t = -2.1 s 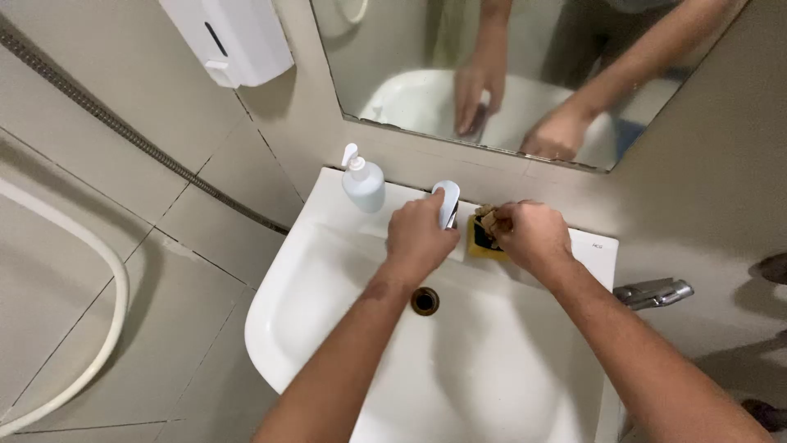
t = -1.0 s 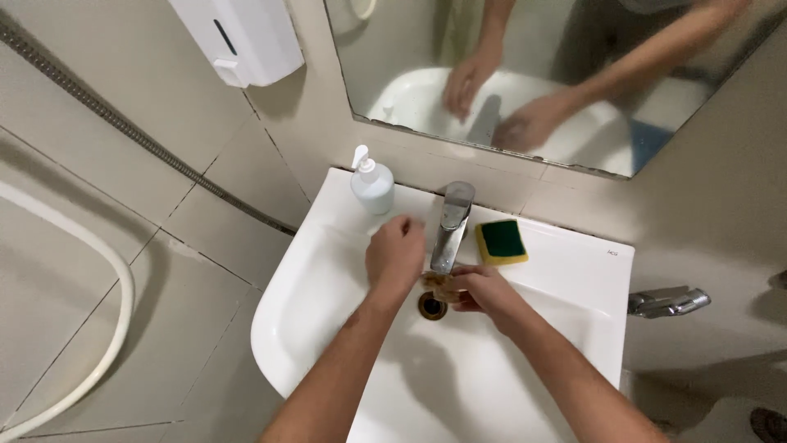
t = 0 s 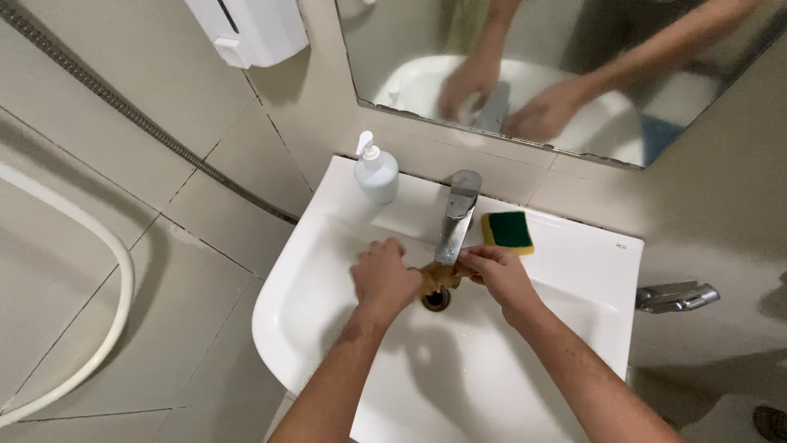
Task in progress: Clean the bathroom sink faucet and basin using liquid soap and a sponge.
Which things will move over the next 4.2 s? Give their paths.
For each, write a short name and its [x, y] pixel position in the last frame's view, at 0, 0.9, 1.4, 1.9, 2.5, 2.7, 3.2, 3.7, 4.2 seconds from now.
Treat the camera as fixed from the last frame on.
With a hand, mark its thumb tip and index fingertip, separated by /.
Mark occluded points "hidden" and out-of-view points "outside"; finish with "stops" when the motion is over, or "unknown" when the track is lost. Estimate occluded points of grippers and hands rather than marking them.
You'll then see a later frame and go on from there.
brown cloth: [438, 277] [433, 295] [451, 284] [448, 293] [436, 284] [438, 279] [435, 276] [438, 299] [445, 286]
left hand: [413, 275]/[399, 255] [433, 268]/[441, 274] [441, 288]/[436, 258] [439, 270]/[443, 272] [425, 260]/[436, 260] [417, 254]/[418, 257] [410, 273]/[418, 247] [429, 263]/[433, 269] [425, 277]/[429, 268]
right hand: [466, 253]/[458, 257] [443, 282]/[448, 275] [473, 250]/[452, 256] [462, 259]/[455, 262] [456, 272]/[451, 273] [472, 268]/[472, 265] [460, 273]/[460, 259] [446, 274]/[435, 268] [445, 252]/[422, 269]

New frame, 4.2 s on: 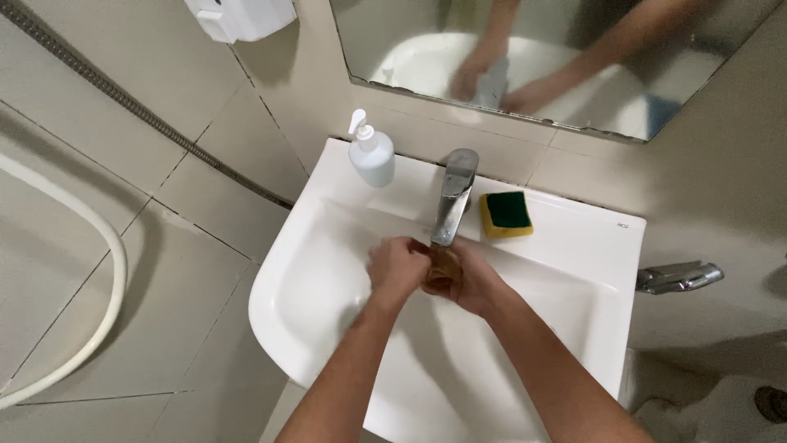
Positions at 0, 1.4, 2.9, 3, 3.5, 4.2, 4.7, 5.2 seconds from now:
brown cloth: [441, 268] [527, 206] [511, 206] stops
yellow and green sponge: [507, 213] [491, 282] [437, 263] [442, 264] [447, 281] [288, 89] [295, 83] [293, 75]
left hand: [422, 260]/[426, 251] [494, 307]/[499, 254] [452, 201]/[450, 208] [454, 202]/[454, 209] [443, 226]/[421, 203] [192, 32]/[191, 0] [228, 84]/[215, 28] [223, 86]/[222, 32]
right hand: [442, 234]/[419, 253] [518, 224]/[525, 191] [435, 246]/[442, 255] [443, 244]/[442, 255] [444, 274]/[437, 274] [295, 65]/[264, 80] [293, 55]/[270, 71] [288, 39]/[268, 56]

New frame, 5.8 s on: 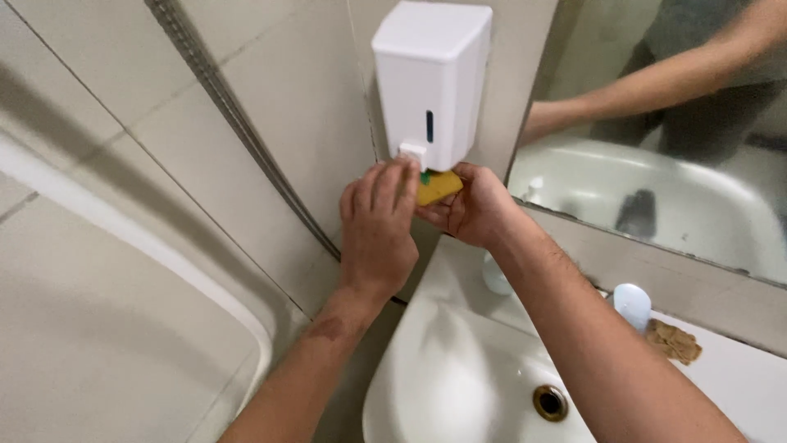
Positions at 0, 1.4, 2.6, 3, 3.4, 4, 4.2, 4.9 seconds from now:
yellow and green sponge: [438, 187] [594, 394] [659, 298] [640, 344] [637, 363] [633, 288] [626, 319] [649, 284]
chrome faucet lever: [631, 306] [675, 326] [726, 362] stops
left hand: [396, 212]/[411, 164] [637, 323]/[637, 346] [584, 346]/[567, 349] [594, 339]/[585, 339] [594, 331]/[583, 333] [596, 327]/[584, 328] [602, 330]/[593, 330] [617, 344]/[600, 332]
right hand: [456, 165]/[424, 172] [613, 374]/[578, 379] [690, 317]/[663, 287] [672, 371]/[634, 346] [670, 381]/[631, 367] [647, 307]/[625, 288] [652, 340]/[634, 315] [666, 294]/[657, 280]

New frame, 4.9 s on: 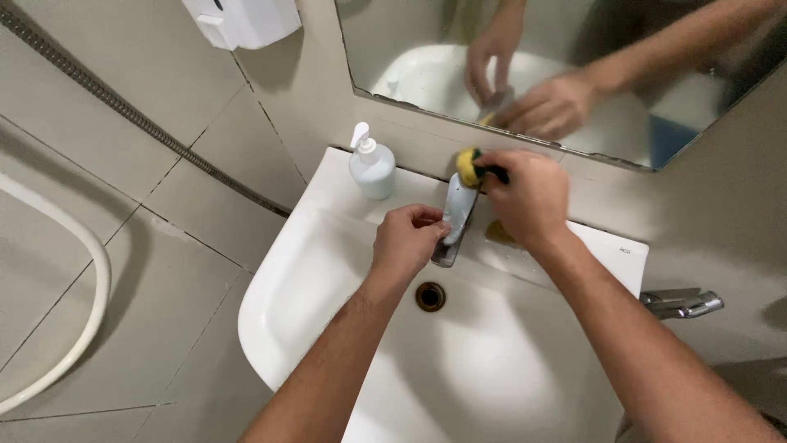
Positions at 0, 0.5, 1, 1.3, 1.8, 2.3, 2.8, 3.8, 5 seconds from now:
yellow and green sponge: [475, 169] [467, 163] [473, 237] [463, 247] [458, 251] [482, 229] [443, 198] [436, 199] [430, 190]
left hand: [446, 226]/[440, 219] [449, 223]/[442, 223] [451, 223]/[442, 220] [450, 221]/[438, 215] [452, 220]/[430, 205] [453, 222]/[438, 211] [427, 199]/[425, 167] [438, 208]/[437, 181] [416, 200]/[425, 178]
right hand: [487, 177]/[482, 165] [478, 168]/[470, 156] [471, 245]/[475, 230] [463, 250]/[466, 232] [466, 261]/[466, 243] [486, 240]/[493, 226] [457, 208]/[439, 193] [463, 198]/[464, 179] [490, 185]/[480, 168]

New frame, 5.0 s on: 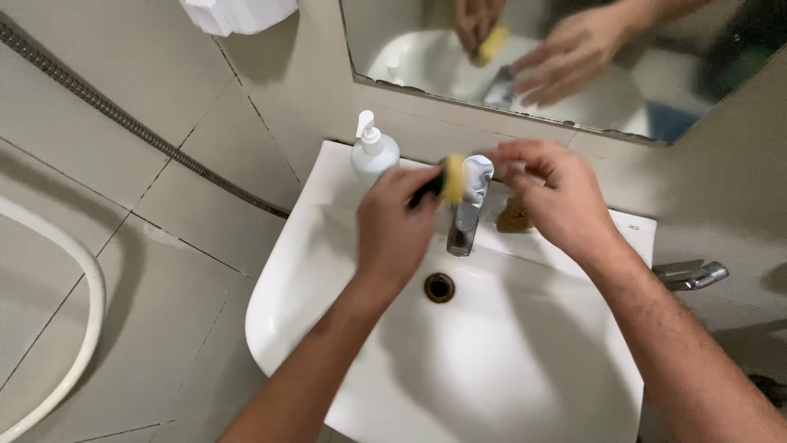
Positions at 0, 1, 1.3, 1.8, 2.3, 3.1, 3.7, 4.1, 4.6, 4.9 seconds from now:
yellow and green sponge: [444, 181] [474, 179] [456, 214] [463, 191] [487, 219] [491, 200] [468, 223] [488, 223] [493, 189] [517, 202]
left hand: [429, 192]/[438, 168] [457, 237]/[453, 231] [459, 235]/[450, 234] [456, 242]/[444, 238] [461, 227]/[453, 236] [478, 203]/[454, 204] [463, 209]/[457, 221] [461, 220]/[458, 230] [458, 227]/[448, 232] [442, 211]/[437, 216]
right hand: [507, 172]/[494, 155] [488, 184]/[479, 167] [470, 225]/[465, 217] [482, 198]/[470, 189] [501, 217]/[493, 209] [504, 194]/[482, 195] [482, 236]/[464, 222] [486, 226]/[476, 213] [495, 192]/[502, 181] [528, 214]/[530, 197]

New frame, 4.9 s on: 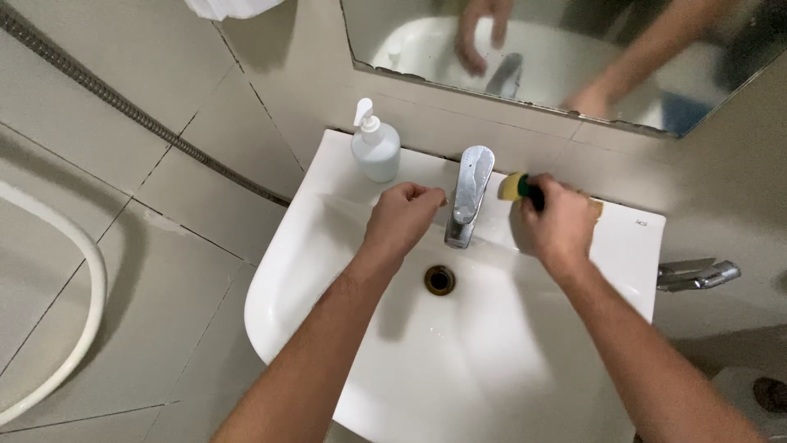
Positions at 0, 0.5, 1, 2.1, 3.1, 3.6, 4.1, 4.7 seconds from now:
yellow and green sponge: [519, 188] [500, 184] [499, 186] [442, 225] [376, 174] [375, 167] [373, 161] [400, 176]
pump soap bottle: [375, 148] [375, 148] [375, 148] [375, 148] [336, 138] [282, 109] [265, 106] [262, 103]
left hand: [440, 195]/[435, 200] [435, 199]/[438, 206] [435, 200]/[437, 208] [359, 187]/[314, 158] [352, 159]/[317, 116] [302, 125]/[252, 88] [285, 122]/[234, 89] [279, 120]/[233, 89]
right hand: [529, 201]/[532, 184] [499, 193]/[500, 187] [496, 192]/[493, 183] [446, 240]/[459, 238] [372, 199]/[364, 179] [332, 168]/[332, 165] [373, 176]/[374, 165] [397, 188]/[402, 175]

